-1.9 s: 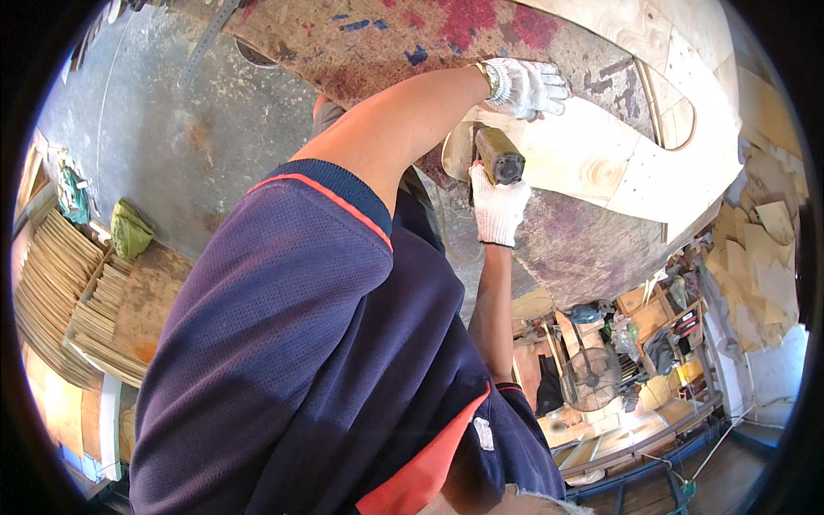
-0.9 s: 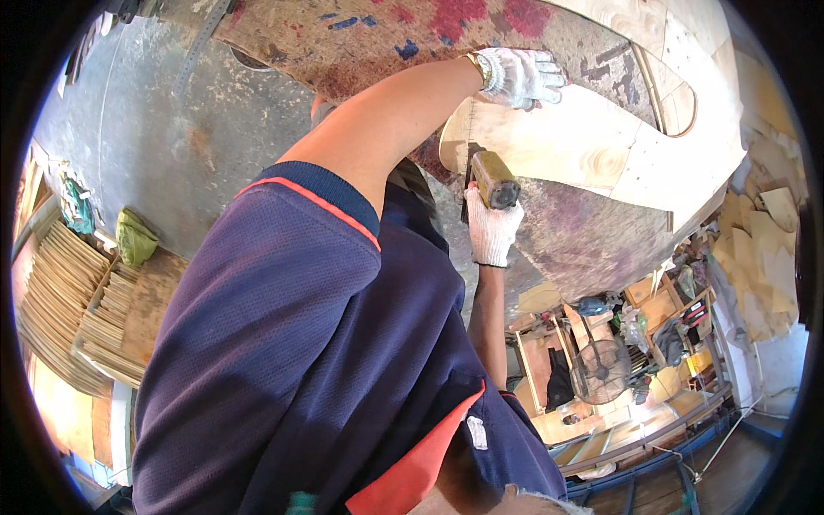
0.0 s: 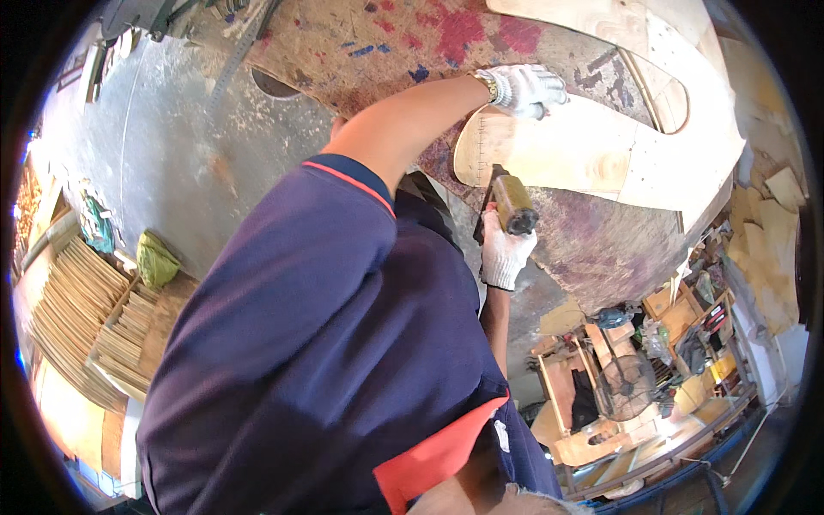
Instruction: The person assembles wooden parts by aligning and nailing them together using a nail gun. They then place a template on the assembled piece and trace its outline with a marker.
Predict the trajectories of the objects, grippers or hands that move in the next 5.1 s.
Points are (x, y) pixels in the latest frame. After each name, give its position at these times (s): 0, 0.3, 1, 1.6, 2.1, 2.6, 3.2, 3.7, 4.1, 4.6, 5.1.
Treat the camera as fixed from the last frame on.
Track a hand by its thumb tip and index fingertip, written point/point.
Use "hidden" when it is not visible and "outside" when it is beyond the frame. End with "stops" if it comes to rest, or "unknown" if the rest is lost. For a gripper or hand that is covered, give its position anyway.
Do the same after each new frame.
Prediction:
yellow pneumatic nail gun: (511, 203) (548, 205) (495, 51) (473, 65) (470, 60) (467, 72) (473, 108) (534, 161) (579, 230) (561, 262) (474, 147)
strip of staples: hidden hidden hidden hidden hidden hidden hidden (201, 53) (557, 165) hidden hidden
left hand: (541, 117)/(561, 103) (510, 195)/(521, 169) (412, 63)/(423, 53) unknown
right hand: (490, 207)/(502, 204) (522, 198)/(535, 194) (455, 55)/(467, 56) (440, 67)/(458, 73) (438, 62)/(451, 64) (433, 83)/(448, 86) (444, 126)/(454, 117) (506, 160)/(515, 151) (601, 250)/(596, 205) (597, 280)/(599, 240) (526, 128)/(481, 109)

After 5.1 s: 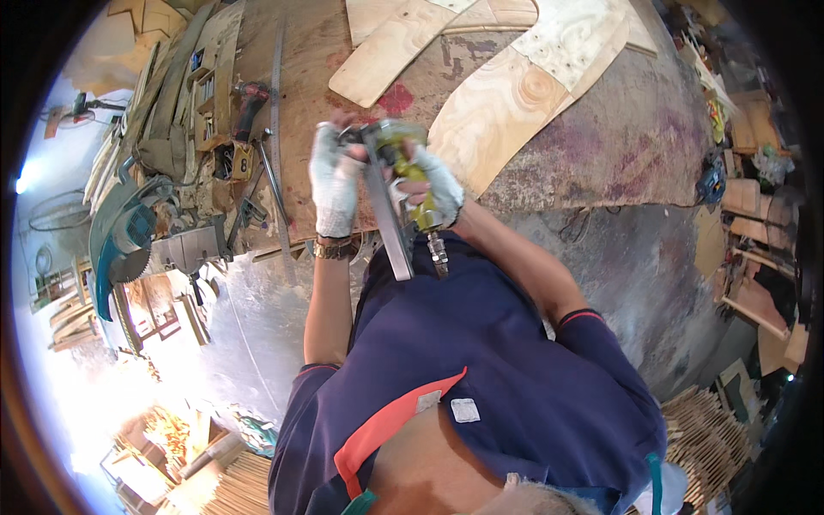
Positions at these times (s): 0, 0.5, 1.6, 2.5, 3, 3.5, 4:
yellow pneumatic nail gun: (397, 174) (325, 226) (507, 172) (478, 161) (470, 163) (490, 169) (489, 172)
left hand: (365, 147)/(350, 121) (284, 224)/(299, 210) (445, 161)/(414, 132) (436, 161)/(419, 130) unknown
right hand: (414, 137)/(386, 156) (333, 240)/(357, 238) (502, 190)/(507, 180) (474, 179)/(477, 161) (467, 178)/(472, 161) (485, 186)/(491, 174) (485, 190)/(489, 177)

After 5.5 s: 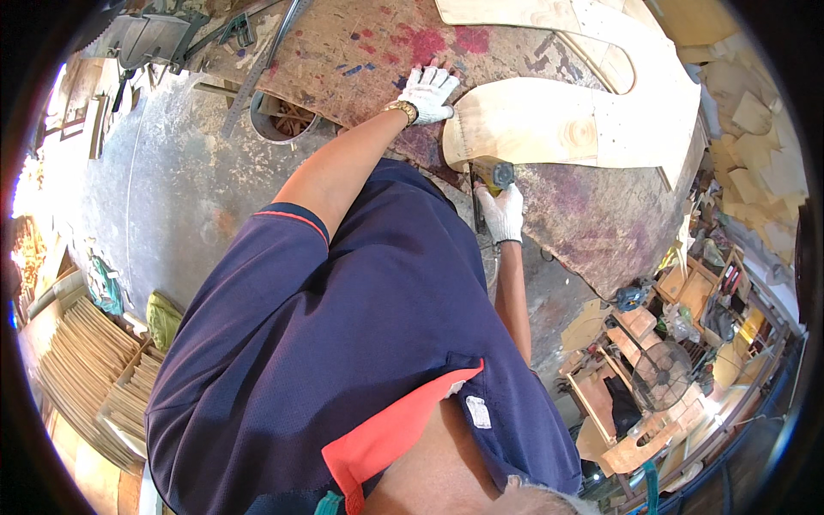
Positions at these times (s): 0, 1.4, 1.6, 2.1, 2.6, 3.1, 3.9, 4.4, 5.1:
yellow pneumatic nail gun: (496, 175) (416, 159) (363, 155) (254, 152) (314, 164) (491, 284) (548, 357) (579, 347) (624, 280)
thin air hose: hidden hidden (484, 252) (388, 250) (405, 303) (469, 456) (514, 443) hidden hidden
right hand: (478, 184)/(487, 175) (419, 185)/(431, 152) (376, 205)/(382, 170) (408, 265)/(414, 249) (426, 323)/(438, 306) (454, 339)/(478, 326) (533, 361)/(535, 358) (569, 356)/(566, 353) (615, 292)/(622, 288)

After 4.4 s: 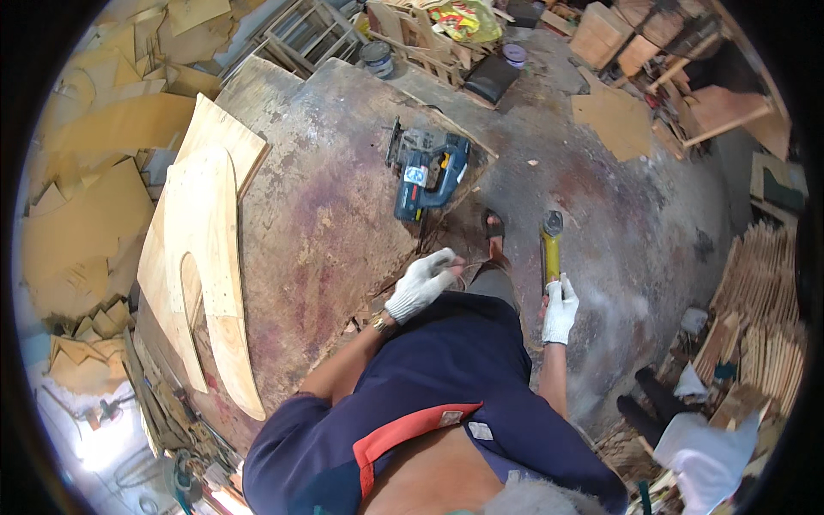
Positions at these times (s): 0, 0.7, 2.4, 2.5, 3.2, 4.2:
yellow pneumatic nail gun: (551, 247) (460, 129) hidden hidden hidden hidden
U-shaped plywood template: (193, 238) (193, 238) (193, 238) (193, 238) (191, 241) (200, 337)
left hand: (453, 271)/(455, 267) (462, 226)/(440, 227) (359, 419)/(349, 415) (358, 419)/(347, 415) (277, 402)/(266, 398) (204, 466)/(197, 460)
right hand: (552, 281)/(556, 272) (485, 142)/(477, 129) (285, 249)/(291, 242) (279, 246)/(287, 240) (260, 229)/(266, 231) (278, 341)/(276, 333)

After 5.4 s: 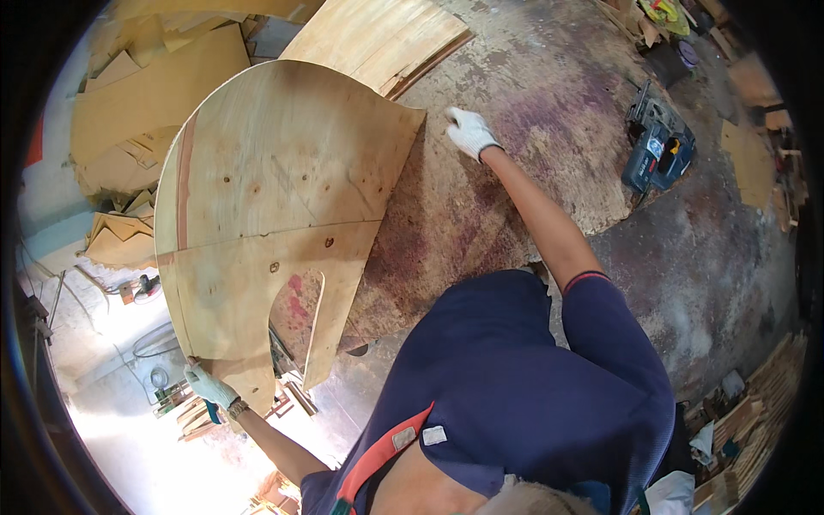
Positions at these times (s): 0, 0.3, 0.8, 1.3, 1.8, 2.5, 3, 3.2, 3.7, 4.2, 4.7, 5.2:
U-shaped plywood template: (277, 219) (282, 217) (288, 227) (304, 236) (307, 278) (291, 298) (435, 298) (436, 314) (431, 316) (424, 294) (408, 294) (257, 342)
wide joined plywood panels: (373, 39) (373, 39) (373, 39) (373, 39) (373, 39) (373, 39) (373, 39) (373, 39) (299, 116) (295, 137) (317, 154) (198, 288)
left hand: (189, 362)/(191, 358) (199, 384)/(202, 381) (203, 421)/(211, 412) (230, 441)/(230, 427) (245, 427)/(255, 423) (195, 348)/(196, 330) (231, 410)/(243, 404) (238, 421)/(251, 412) (230, 427)/(245, 409) (220, 418)/(231, 395) (228, 420)/(233, 397) (210, 367)/(204, 362)
right hand: (448, 126)/(448, 116) (432, 113)/(422, 109) (437, 118)/(427, 119) (430, 125)/(426, 112) (464, 137)/(469, 122) (616, 187)/(608, 186) (524, 89)/(530, 83) (475, 29)/(493, 25) (458, 23)/(490, 22) (469, 71)/(480, 77) (551, 108)/(562, 120) (544, 48)/(503, 26)

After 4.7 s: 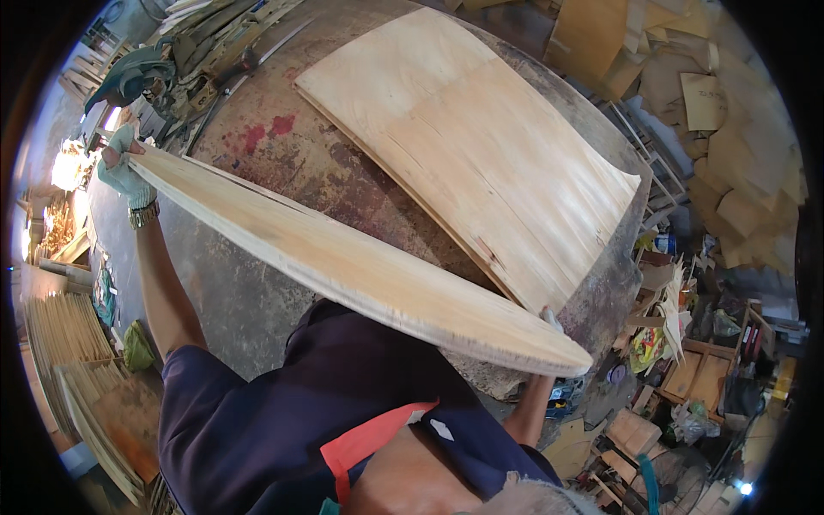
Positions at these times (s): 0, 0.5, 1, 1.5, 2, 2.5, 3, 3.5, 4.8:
U-shaped plywood template: (348, 270) (351, 184) (362, 159) (315, 73) outside (444, 207) (431, 196) (441, 178) (427, 151)
wide joined plywood panels: (476, 148) (330, 60) stops
left hand: (107, 152)/(134, 136) (166, 85)/(169, 73) (224, 155)/(270, 118) unknown
right hand: (545, 310)/(538, 320) (615, 334)/(619, 297) (607, 308)/(619, 294) (675, 284)/(696, 268) unknown

